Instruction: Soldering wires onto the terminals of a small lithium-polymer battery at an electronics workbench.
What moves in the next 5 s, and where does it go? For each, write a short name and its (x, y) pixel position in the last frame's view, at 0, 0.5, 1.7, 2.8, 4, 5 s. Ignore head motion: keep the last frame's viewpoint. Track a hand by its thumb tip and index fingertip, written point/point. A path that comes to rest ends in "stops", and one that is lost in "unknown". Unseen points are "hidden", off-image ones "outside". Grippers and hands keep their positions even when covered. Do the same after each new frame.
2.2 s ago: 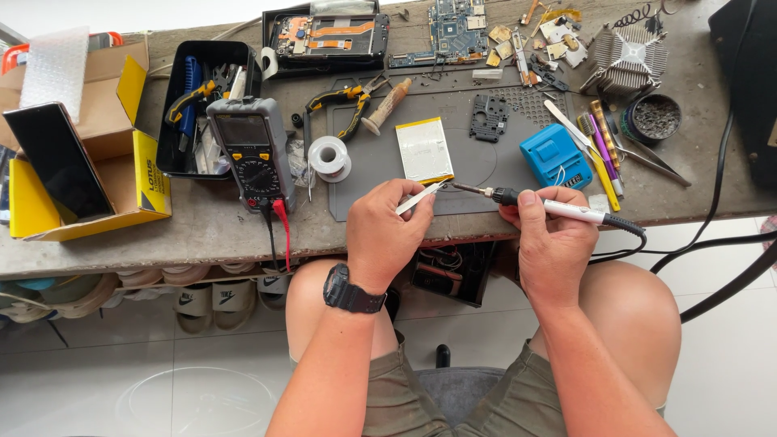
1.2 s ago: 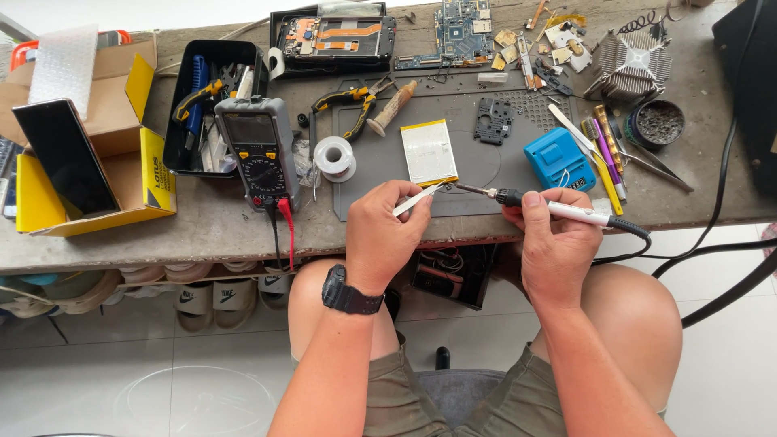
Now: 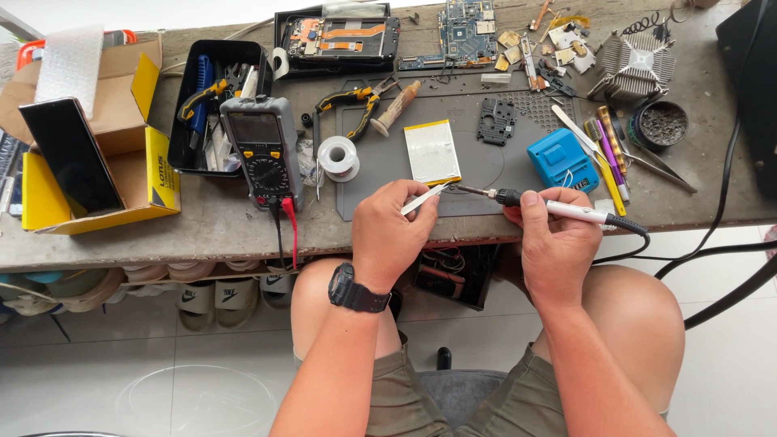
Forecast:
white and black soldering iron: (554, 208) (553, 208) (570, 207) (527, 217) (473, 305) (509, 252)
silver tweezers: (424, 198) (424, 197) (378, 185) (373, 193) stops
left hand: (433, 199)/(426, 196) (434, 198)/(427, 196) (373, 196)/(372, 187) (304, 287)/(281, 276) (335, 253)/(347, 238) (338, 201)/(342, 188)
right hand: (535, 192)/(540, 197) (532, 191)/(538, 195) (566, 193)/(572, 203) (514, 206)/(525, 210) (434, 307)/(445, 282) (462, 235)/(480, 229)

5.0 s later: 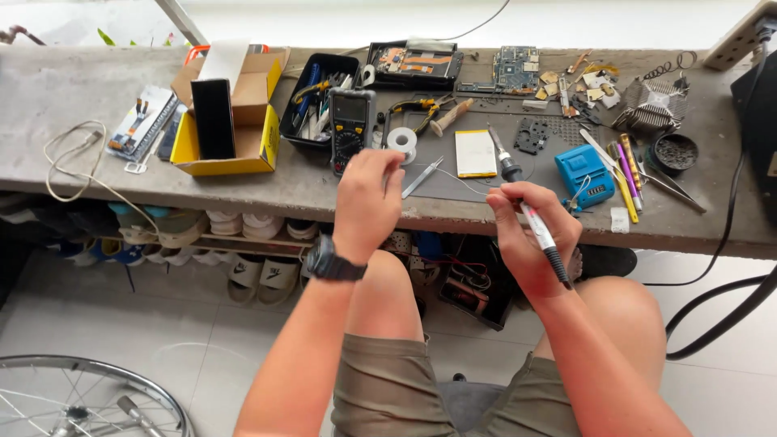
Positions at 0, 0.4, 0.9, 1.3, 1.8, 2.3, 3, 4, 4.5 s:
white and black soldering iron: (527, 209) (542, 197) (555, 192) (565, 194) (563, 193) (545, 200) (579, 191) (633, 188) (576, 200)
left hand: (399, 167)/(403, 158) (411, 156)/(421, 156) (395, 153)/(405, 140) (450, 155)/(463, 127) (514, 187)/(511, 191) (498, 191)/(496, 193) (481, 194)/(484, 203) (466, 190)/(473, 200) (462, 191)/(459, 192)
right hand: (491, 194)/(506, 188) (515, 183)/(524, 180) (531, 183)/(538, 183) (539, 183)/(552, 180) (540, 187)/(549, 184) (524, 192)/(529, 187) (554, 184)/(557, 183) (634, 178)/(623, 178) (561, 191)/(567, 186)

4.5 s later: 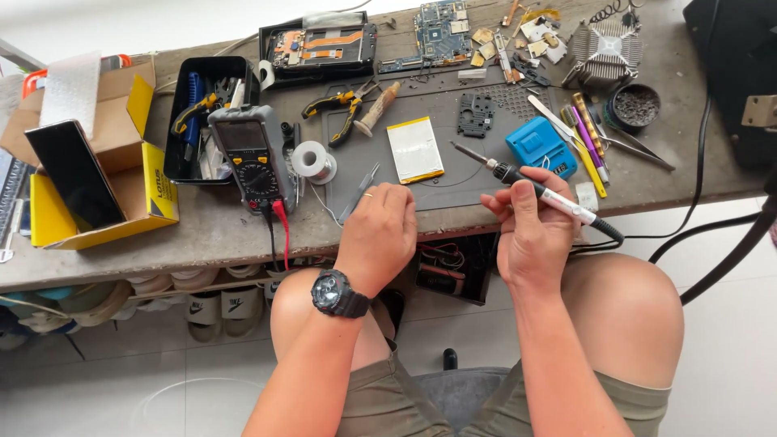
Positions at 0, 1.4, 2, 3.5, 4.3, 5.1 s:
white and black soldering iron: (539, 191) (495, 209) (477, 213) (539, 204) (529, 203) (535, 196)
left hand: (409, 202)/(407, 202) (440, 206)/(436, 206) (433, 227)/(431, 223) (362, 186)/(372, 200) (417, 189)/(414, 196) (424, 190)/(417, 197)
right hand: (521, 183)/(527, 174) (468, 206)/(474, 189) (450, 208)/(459, 192) (515, 198)/(530, 180) (515, 189)/(521, 190) (513, 186)/(517, 189)

